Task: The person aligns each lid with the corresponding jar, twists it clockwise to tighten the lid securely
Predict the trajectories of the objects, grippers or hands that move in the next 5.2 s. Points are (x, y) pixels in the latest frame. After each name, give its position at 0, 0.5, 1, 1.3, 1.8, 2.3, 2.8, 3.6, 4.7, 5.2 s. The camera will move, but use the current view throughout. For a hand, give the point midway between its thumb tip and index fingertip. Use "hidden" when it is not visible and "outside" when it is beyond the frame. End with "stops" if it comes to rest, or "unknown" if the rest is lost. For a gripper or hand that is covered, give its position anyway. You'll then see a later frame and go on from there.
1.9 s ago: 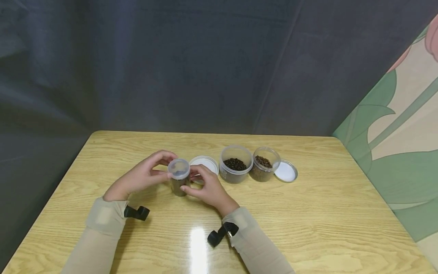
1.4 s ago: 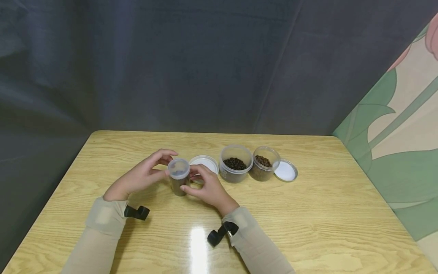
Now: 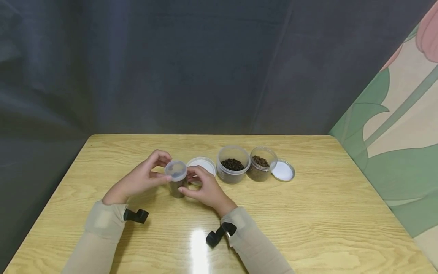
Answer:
tall clear jar of coffee beans: (177, 181) (177, 181) (177, 181) (177, 181) (177, 181) (177, 181) (176, 181) (176, 181) (175, 177) (173, 173)
small translucent plastic lid: (176, 170) (176, 169) (176, 169) (176, 169) (176, 169) (176, 169) (176, 170) (175, 170) (173, 166) (171, 161)
right hand: (186, 181) (186, 181) (186, 181) (186, 181) (186, 181) (186, 181) (186, 181) (186, 182) (184, 178) (182, 173)

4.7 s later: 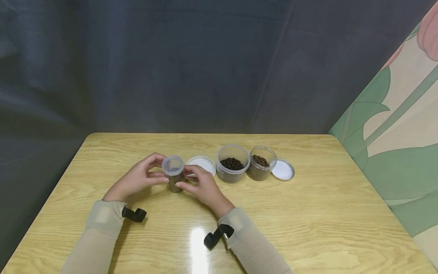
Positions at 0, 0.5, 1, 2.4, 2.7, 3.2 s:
tall clear jar of coffee beans: (174, 177) (172, 173) (170, 168) (171, 162) stops
small translucent plastic lid: (172, 165) (170, 161) (168, 156) (169, 150) stops
left hand: (175, 171) (172, 167) (170, 161) (169, 156) stops
right hand: (183, 177) (181, 172) (179, 167) (181, 162) (181, 162) (186, 158)

